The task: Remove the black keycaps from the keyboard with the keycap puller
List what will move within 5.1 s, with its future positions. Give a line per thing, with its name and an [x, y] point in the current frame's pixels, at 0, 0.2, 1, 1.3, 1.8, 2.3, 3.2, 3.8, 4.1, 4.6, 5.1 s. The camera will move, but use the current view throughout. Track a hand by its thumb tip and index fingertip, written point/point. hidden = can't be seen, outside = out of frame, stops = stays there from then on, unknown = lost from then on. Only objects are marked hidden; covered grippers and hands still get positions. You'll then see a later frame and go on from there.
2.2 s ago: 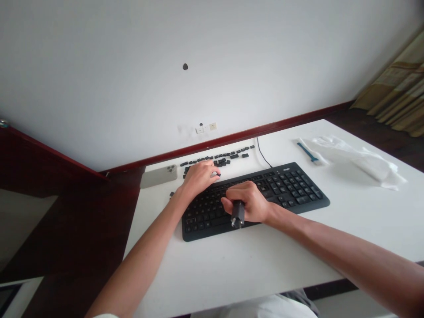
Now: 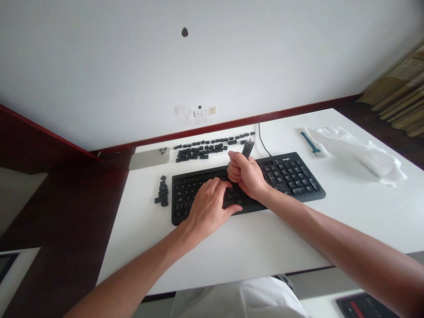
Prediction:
black keycap puller: [245, 155] [243, 155] [237, 162] [237, 171] [248, 228] [249, 231] [249, 233] [251, 231] [252, 231] [250, 239] [259, 228]
left hand: [239, 207]/[231, 190] [238, 206]/[228, 189] [238, 205]/[227, 192] [239, 205]/[229, 192] [229, 201]/[228, 196] [233, 202]/[235, 180] [242, 199]/[254, 175] [244, 199]/[262, 184] [244, 199]/[262, 184] [245, 199]/[263, 187] [244, 191]/[259, 180]
right hand: [228, 151]/[243, 167] [226, 154]/[242, 168] [220, 169]/[237, 178] [219, 179]/[236, 187] [229, 217]/[246, 219] [227, 218]/[244, 221] [228, 220]/[243, 226] [228, 214]/[246, 224] [227, 212]/[244, 223] [227, 217]/[243, 227] [232, 210]/[252, 219]

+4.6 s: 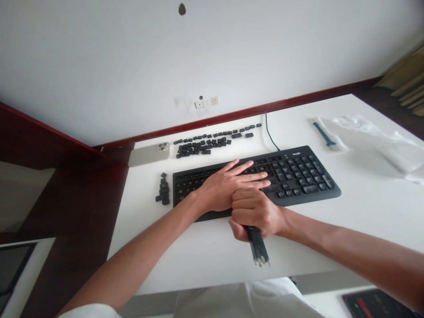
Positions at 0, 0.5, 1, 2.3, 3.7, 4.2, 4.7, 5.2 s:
black keycap puller: [257, 244] [268, 233] [280, 219] [286, 169] [284, 171] [301, 143] [280, 153] [272, 159]
left hand: [250, 197]/[270, 185] [250, 189]/[266, 178] [252, 180]/[258, 172] [220, 159]/[219, 158] [217, 153]/[216, 152] [258, 211]/[246, 184] [250, 209]/[244, 186] [248, 209]/[240, 184]
right hand: [231, 219]/[249, 231] [237, 213]/[260, 224] [247, 199]/[267, 212] [262, 154]/[282, 171] [257, 159]/[275, 175] [275, 134]/[286, 153] [257, 149]/[269, 167] [248, 156]/[265, 173]

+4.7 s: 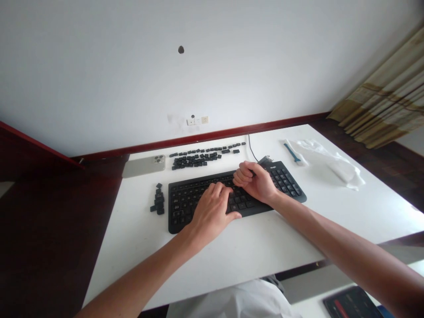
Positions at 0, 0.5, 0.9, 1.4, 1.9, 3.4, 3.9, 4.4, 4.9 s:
black keycap puller: [260, 165] [255, 169] [258, 179] [251, 211] [251, 229] [246, 227] [253, 223] [256, 222] [275, 190]
left hand: [239, 215]/[233, 194] [238, 215]/[230, 193] [238, 216]/[230, 197] [234, 206]/[228, 203] [227, 201]/[229, 201] [240, 202]/[250, 185] [240, 199]/[251, 186] [239, 197]/[251, 185] [241, 195]/[250, 184]
right hand: [243, 162]/[253, 176] [237, 167]/[250, 182] [234, 184]/[249, 193] [228, 209]/[247, 210] [227, 219]/[245, 222] [226, 212]/[241, 222] [230, 209]/[244, 219] [233, 208]/[245, 218] [250, 181]/[257, 195]

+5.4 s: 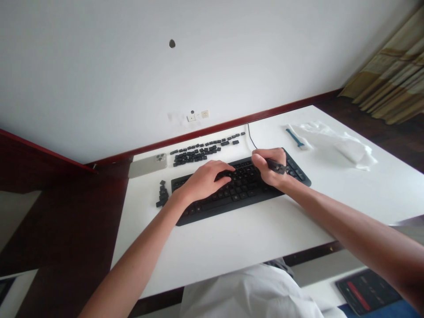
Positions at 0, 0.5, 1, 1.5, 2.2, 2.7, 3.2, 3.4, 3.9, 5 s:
black keycap puller: [276, 166] [273, 155] [276, 153] [277, 155] [273, 158] [278, 146] [268, 149] [263, 150] [260, 153] [260, 172]
black keycap: hidden [235, 187] [210, 165] [209, 165] [208, 160] [208, 156] stops
left hand: [232, 178]/[237, 171] [235, 189]/[238, 188] [210, 168]/[213, 166] [208, 165]/[211, 166] [208, 156]/[209, 159] [239, 181]/[234, 171] [248, 202]/[238, 183] [248, 202]/[238, 183] [248, 202]/[236, 181] [250, 204]/[236, 187]
right hand: [253, 155]/[268, 169] [253, 145]/[265, 161] [256, 142]/[267, 159] [257, 142]/[267, 160] [254, 146]/[264, 163] [255, 139]/[266, 156] [249, 142]/[257, 159] [245, 145]/[254, 162] [242, 150]/[254, 167] [235, 174]/[250, 185]

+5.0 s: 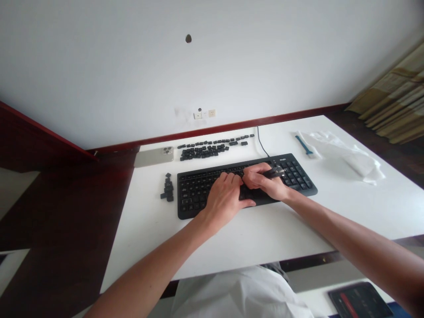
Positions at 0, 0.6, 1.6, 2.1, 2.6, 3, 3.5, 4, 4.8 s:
black keycap puller: [272, 174] [265, 212] [267, 209] [264, 206] [265, 204] [267, 203] stops
left hand: [255, 205]/[242, 187] [243, 190]/[241, 193] [249, 187]/[256, 176] [252, 190]/[262, 177] [251, 189]/[263, 177] stops
right hand: [246, 173]/[259, 186] [240, 205]/[255, 210] [242, 200]/[254, 208] [241, 193]/[254, 204] [241, 191]/[252, 203] [243, 189]/[255, 203] [245, 188]/[259, 202] stops

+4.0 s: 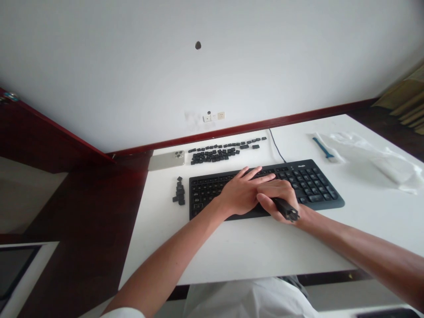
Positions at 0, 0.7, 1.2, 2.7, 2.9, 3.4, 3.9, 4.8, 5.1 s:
black keycap puller: [286, 208] [285, 209] hidden [295, 169] [295, 168] [293, 168] [290, 168] [285, 166] [303, 151]
black keycap: hidden hidden hidden [256, 182] [250, 176] [253, 178] [243, 171] [232, 157] hidden
left hand: [262, 192]/[277, 186] [262, 193]/[279, 185] [266, 193]/[278, 184] [256, 183]/[260, 182] [250, 176]/[254, 177] [251, 179]/[257, 178] [242, 171]/[244, 172] [235, 159]/[235, 157] [270, 192]/[264, 178]

